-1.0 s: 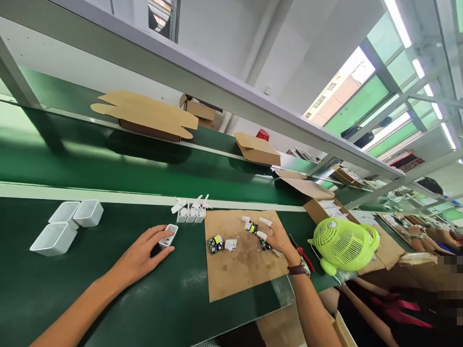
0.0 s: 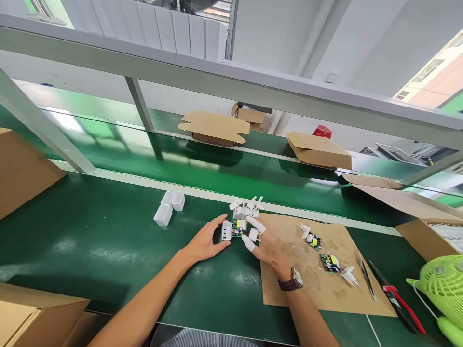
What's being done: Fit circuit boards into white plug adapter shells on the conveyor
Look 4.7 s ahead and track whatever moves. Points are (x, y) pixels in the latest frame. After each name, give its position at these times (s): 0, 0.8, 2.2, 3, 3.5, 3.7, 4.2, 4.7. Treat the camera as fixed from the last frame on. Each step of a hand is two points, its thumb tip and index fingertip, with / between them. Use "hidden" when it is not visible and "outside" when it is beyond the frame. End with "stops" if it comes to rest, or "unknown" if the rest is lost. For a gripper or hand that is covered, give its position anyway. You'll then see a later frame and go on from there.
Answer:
circuit board with plug cap: (238, 227) (236, 230) (235, 230) (235, 230) (236, 233) (235, 235) (226, 228) (227, 226)
left hand: (225, 241)/(226, 214) (228, 236)/(230, 215) (229, 237)/(231, 216) (230, 237)/(232, 216) (231, 242)/(234, 219) (231, 243)/(235, 220) (228, 234)/(226, 209) (232, 240)/(220, 207)
right hand: (247, 235)/(246, 217) (243, 241)/(244, 223) (242, 240)/(243, 223) (243, 240)/(242, 223) (239, 242)/(240, 223) (235, 246)/(239, 225) (234, 241)/(226, 230) (238, 239)/(229, 229)

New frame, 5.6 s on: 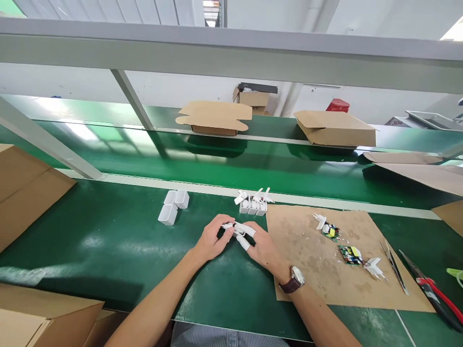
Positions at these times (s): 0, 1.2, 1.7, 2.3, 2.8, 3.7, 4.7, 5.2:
white adapter shell: (231, 230) (231, 227) (231, 202) (233, 197) (236, 204) stops
white adapter shell: (182, 199) (182, 199) (182, 199) (182, 199) (196, 206) (222, 219) (229, 230) (228, 229)
circuit board with plug cap: (231, 227) (231, 220) (230, 197) (231, 190) (236, 193) (236, 193) hidden hidden
circuit board with plug cap: (330, 230) (330, 230) (330, 230) (330, 230) (330, 230) (328, 228) (282, 243) (244, 228)
left hand: (231, 227)/(234, 221) (232, 230)/(228, 206) (233, 207)/(226, 184) (239, 193)/(236, 187) (202, 199)/(200, 190) (227, 228)/(224, 230) (232, 242)/(233, 220) (228, 238)/(229, 212)
right hand: (241, 235)/(234, 224) (248, 229)/(242, 222) (260, 215)/(262, 199) (259, 216)/(262, 201) (261, 216)/(262, 202) (325, 231)/(321, 221) (290, 253)/(277, 234) (254, 237)/(244, 218)

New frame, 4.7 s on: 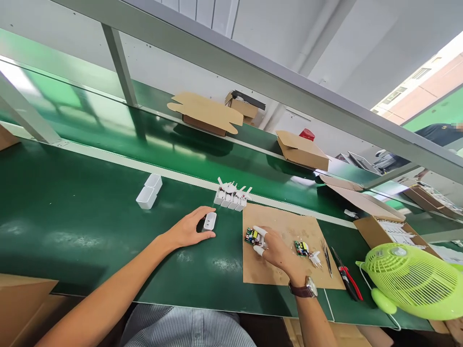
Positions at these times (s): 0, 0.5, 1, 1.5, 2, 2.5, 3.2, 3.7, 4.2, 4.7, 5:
white adapter shell: (210, 221) (209, 220) (209, 215) (210, 217) (211, 219) (212, 218) (213, 216) (214, 214) (221, 216) (216, 215) (215, 215)
circuit board with plug cap: (253, 237) (226, 219) (218, 217) (216, 218) (217, 220) (216, 219) (212, 211) (211, 214) (214, 219) (209, 220) (208, 220)
left hand: (212, 232)/(216, 211) (208, 228)/(213, 203) (209, 223)/(214, 200) (209, 224)/(216, 202) (210, 226)/(218, 204) (210, 226)/(218, 204) (210, 215)/(211, 198) (208, 211)/(209, 195) (209, 217)/(209, 196) (207, 213)/(208, 212) (207, 212)/(208, 213)
right hand: (259, 246)/(251, 228) (234, 226)/(229, 208) (224, 228)/(224, 210) (224, 229)/(221, 208) (224, 229)/(221, 208) (222, 229)/(221, 207) (222, 224)/(216, 212) (219, 226)/(213, 213) (220, 226)/(213, 221) stops

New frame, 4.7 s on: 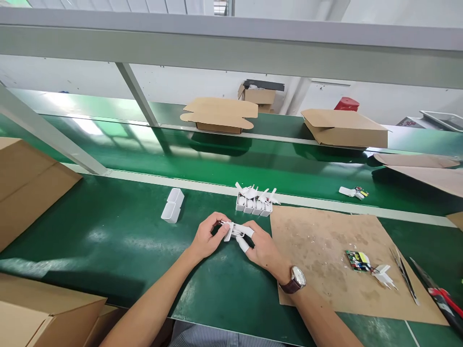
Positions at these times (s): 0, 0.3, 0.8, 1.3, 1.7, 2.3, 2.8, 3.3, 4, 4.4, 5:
white adapter shell: (240, 204) (240, 204) (240, 204) (240, 204) (240, 204) (241, 205) (237, 172) (131, 164) stops
white adapter shell: (233, 231) (233, 230) (236, 233) (242, 242) (235, 241) (232, 210) (229, 169) (125, 162) stops
white adapter shell: (176, 198) (176, 198) (176, 198) (176, 198) (176, 198) (176, 198) (176, 198) (188, 197) (207, 195) (232, 217) (234, 221)
row of white adapters: (258, 205) (258, 205) (258, 205) (258, 205) (258, 205) (257, 208) (249, 172) (144, 164) stops
circuit board with plug cap: (231, 230) (230, 230) (233, 228) (240, 223) (246, 219) (232, 193) (231, 167) hidden hidden hidden hidden
circuit board with plug cap: (360, 194) (360, 194) (360, 194) (360, 194) (360, 194) (360, 194) (360, 194) (296, 185) (322, 265) (313, 259) (245, 242)
left hand: (227, 224)/(229, 223) (227, 223)/(228, 223) (229, 230)/(228, 218) (241, 241)/(234, 219) (237, 235)/(231, 213) (235, 205)/(226, 189) (234, 176)/(228, 166) (200, 186)/(194, 175) (203, 199)/(205, 199) (234, 221)/(235, 205) (235, 231)/(233, 205)
right hand: (240, 236)/(233, 228) (240, 238)/(233, 228) (240, 236)/(235, 223) (247, 228)/(234, 228) (246, 230)/(239, 224) (267, 212)/(267, 197) (260, 183)/(258, 169) (293, 187)/(289, 178) (296, 234)/(286, 220) (296, 244)/(294, 232) (268, 236)/(263, 216)

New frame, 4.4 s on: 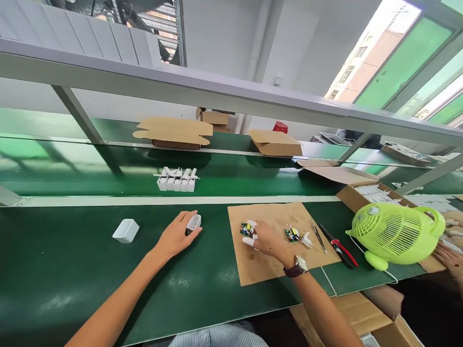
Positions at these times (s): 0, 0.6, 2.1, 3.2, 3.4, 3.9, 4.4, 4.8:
circuit board with plug cap: (247, 229) (194, 221) (192, 213) (190, 223) (189, 221) (191, 221) (192, 222) (196, 225)
left hand: (196, 227)/(196, 212) (198, 237)/(194, 212) (197, 234)/(194, 212) (198, 234)/(194, 213) (195, 228)/(191, 210) (202, 236)/(186, 208) (195, 232)/(195, 222) (197, 233)/(191, 228)
right hand: (250, 235)/(248, 226) (225, 230)/(218, 214) (212, 233)/(204, 213) (209, 233)/(200, 224) (206, 235)/(198, 225) (209, 234)/(199, 226) (205, 236)/(197, 229) (205, 236)/(199, 226)

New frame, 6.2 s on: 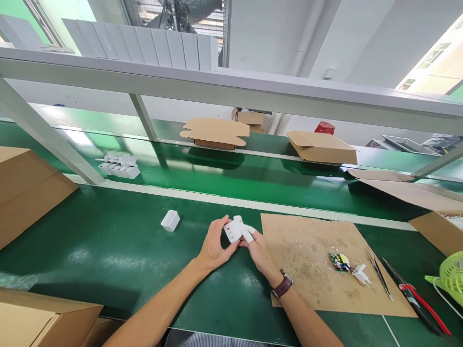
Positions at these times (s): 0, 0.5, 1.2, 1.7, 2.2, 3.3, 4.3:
white adapter shell: (233, 230) (243, 215) (249, 215) stops
white adapter shell: (171, 221) (171, 221) (179, 222) (227, 225) (227, 229) (227, 232) (229, 232)
circuit board with plug cap: (339, 261) (339, 261) (339, 261) (336, 258) (281, 247) (238, 230) (238, 232)
circuit board with plug cap: (238, 222) (243, 210) (250, 210) stops
left hand: (234, 238)/(229, 217) (243, 222)/(242, 204) (183, 219)/(176, 205) (232, 231)/(228, 210) (228, 239)/(228, 217) (227, 239)/(230, 217) (228, 235)/(233, 218)
right hand: (241, 229)/(233, 226) (232, 251)/(230, 253) (226, 255)/(228, 255) (331, 259)/(316, 237) (290, 253)/(284, 236) (245, 241)/(244, 222) (246, 242)/(241, 222)

